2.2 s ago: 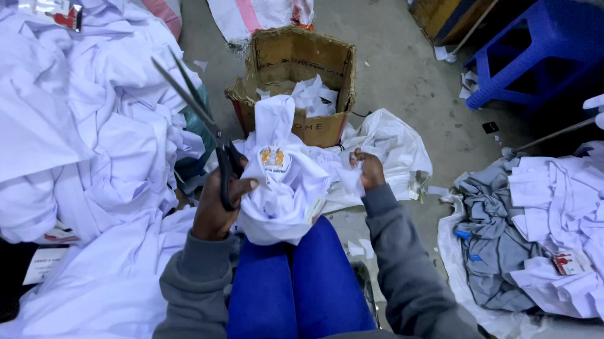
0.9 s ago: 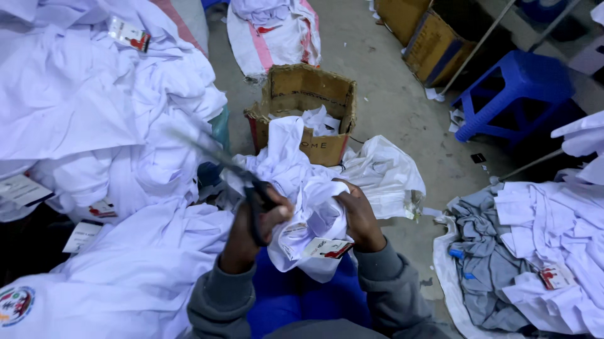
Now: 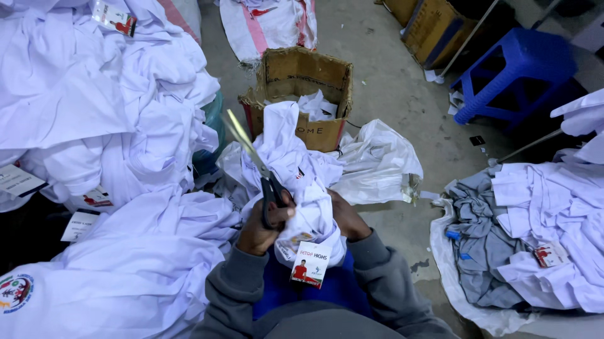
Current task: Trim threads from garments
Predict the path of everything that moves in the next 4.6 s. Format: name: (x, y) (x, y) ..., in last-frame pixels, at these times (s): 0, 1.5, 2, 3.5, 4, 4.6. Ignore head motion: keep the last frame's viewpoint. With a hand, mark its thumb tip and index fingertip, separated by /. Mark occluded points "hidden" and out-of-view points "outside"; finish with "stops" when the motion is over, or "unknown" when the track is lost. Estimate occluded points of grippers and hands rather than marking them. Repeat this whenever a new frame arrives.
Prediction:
black-handled scissors: (263, 171) (245, 169) (260, 169) (312, 262) (316, 255) (318, 242)
white shirt with gold crest: (307, 224) (312, 212) (310, 219) (315, 212) (310, 214) (300, 213)
large white backing scrap: hidden (325, 174) (317, 190) (347, 169) (343, 171) (336, 174)
left hand: (295, 210)/(288, 200) (280, 201)/(275, 197) (294, 198)/(279, 196) (308, 302)/(298, 305) (311, 299)/(308, 293) (320, 275)/(308, 268)
right hand: (327, 187)/(318, 184) (331, 229)/(324, 203) (351, 201)/(363, 192) (353, 184)/(348, 176) (347, 193)/(337, 186) (334, 208)/(323, 203)

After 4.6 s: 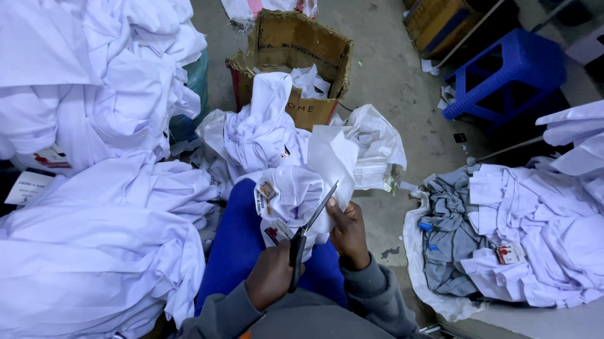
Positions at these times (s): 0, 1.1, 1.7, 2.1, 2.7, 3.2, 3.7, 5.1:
black-handled scissors: (303, 231) (276, 235) (276, 252) (278, 248) (271, 244) (274, 258) (270, 253) (271, 263)
large white backing scrap: (333, 165) (332, 203) (334, 202) (332, 214) (327, 229) (335, 202) (314, 220) (330, 232)
left hand: (302, 265)/(291, 256) (242, 238)/(237, 233) (257, 288)/(253, 279) (259, 286)/(256, 288) (236, 264)/(236, 258) (260, 297)/(254, 288) (260, 297)/(252, 287) (247, 295)/(246, 286)
right hand: (328, 201)/(316, 193) (325, 214)/(315, 203) (319, 223)/(317, 196) (308, 233)/(314, 205) (339, 207)/(310, 204) (329, 207)/(322, 191) (304, 227)/(297, 216) (321, 222)/(314, 211)

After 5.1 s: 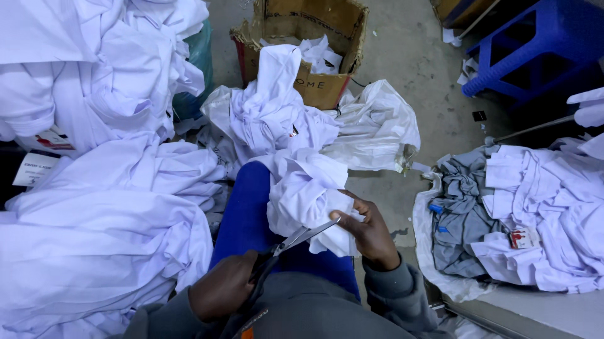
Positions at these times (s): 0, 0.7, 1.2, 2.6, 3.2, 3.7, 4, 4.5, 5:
black-handled scissors: (278, 250) (273, 247) (227, 207) (142, 184) (235, 170) (220, 178) (205, 152) (169, 160) (270, 186)
white shirt with gold crest: (304, 196) (290, 196) (266, 188) (244, 121) stops
white shirt with round logo: (104, 226) (104, 226) (104, 226) (104, 226) (165, 158) (272, 201) (270, 195) (265, 194) (256, 196)
large white backing scrap: (340, 224) (312, 236) (293, 232) (330, 20) (306, 47) stops
left hand: (255, 281)/(254, 272) (248, 285)/(248, 284) (241, 230)/(235, 220) (150, 199)/(138, 205) (253, 182)/(240, 170) (238, 185)/(225, 184) (256, 195)/(249, 179) (223, 187)/(208, 177) (279, 239)/(280, 217)
right hand: (331, 214)/(323, 201) (301, 231)/(299, 228) (293, 221)/(287, 207) (352, 42)/(328, 32) (314, 165)/(292, 170) (325, 172)/(313, 155) (302, 174)/(296, 168) (294, 207)/(286, 197) (287, 222)/(270, 200)

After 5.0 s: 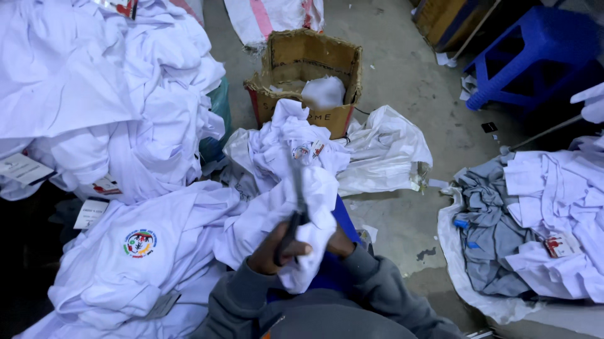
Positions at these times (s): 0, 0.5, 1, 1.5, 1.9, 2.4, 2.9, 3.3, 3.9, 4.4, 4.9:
black-handled scissors: (300, 209) (288, 216) (294, 193) (293, 203) (285, 201) (248, 192) (239, 169) (268, 178) (292, 215) (280, 176) (318, 238)
white shirt with round logo: (288, 221) (281, 210) (277, 230) (293, 210) (301, 211) (291, 211) (294, 221) (296, 227) (293, 228) (289, 226) (282, 224)
left hand: (313, 256)/(312, 236) (304, 237)/(295, 229) (308, 224)/(301, 220) (306, 215)/(301, 213) (318, 222)/(302, 209) (292, 196)/(275, 197) (285, 184)/(268, 181) (302, 201)/(292, 205) (320, 247)/(318, 221) (306, 211)/(295, 205) (326, 266)/(321, 270)
right hand: (318, 242)/(301, 223) (322, 227)/(304, 210) (362, 224)/(342, 210) (369, 212)/(346, 201) (356, 191)/(332, 183) (362, 199)/(325, 192) (340, 229)/(345, 203) (334, 206)/(341, 190) (352, 243)/(348, 232) (329, 241)/(330, 214) (352, 207)/(338, 207)

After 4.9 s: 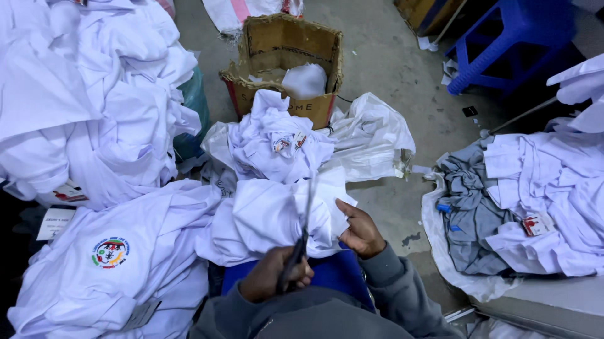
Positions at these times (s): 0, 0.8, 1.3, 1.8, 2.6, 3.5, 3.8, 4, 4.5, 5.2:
black-handled scissors: (304, 234) (315, 230) (291, 217) (293, 249) (304, 233) (277, 251) (284, 254) (289, 248) (285, 241) (286, 258)
white shirt with round logo: (269, 218) (274, 218) (275, 194) (269, 196) stops
left hand: (312, 262)/(308, 265) (329, 254)/(326, 249) (288, 238)/(290, 236) (294, 277)/(289, 274) (305, 262)/(294, 258) (255, 279)/(255, 271) (276, 289)/(271, 282) (274, 281)/(272, 281) (262, 268)/(259, 265) (277, 290)/(271, 281)
right hand: (338, 199)/(324, 200) (341, 204)/(348, 221) (337, 198)/(330, 187) (323, 201)/(319, 189) (317, 218)/(313, 210) (325, 205)/(329, 195) (321, 212)/(317, 199) (319, 218)/(313, 208) (326, 223)/(323, 208) (333, 199)/(327, 195)

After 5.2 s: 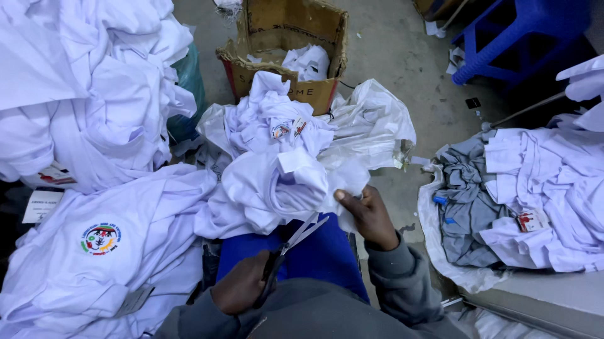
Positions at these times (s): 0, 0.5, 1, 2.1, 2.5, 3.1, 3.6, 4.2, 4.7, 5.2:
black-handled scissors: (285, 249) (294, 236) (293, 234) (269, 248) (273, 248) (274, 243) (264, 243) (263, 270) (266, 260) (245, 269)
left hand: (275, 280)/(269, 271) (284, 270)/(277, 265) (278, 260)/(271, 259) (255, 290)/(250, 279) (255, 286)/(255, 281) (253, 277)/(251, 272) (226, 271)/(230, 257) (250, 312)/(254, 306) (253, 297)/(246, 292) (238, 302)/(228, 301)
right hand: (338, 193)/(331, 187) (327, 207)/(332, 214) (327, 216)/(325, 218) (301, 223)/(297, 220) (294, 228)/(298, 200) (298, 232)/(293, 215) (318, 216)/(314, 209) (296, 196)/(304, 200) (310, 196)/(313, 203) (293, 214)/(293, 215)

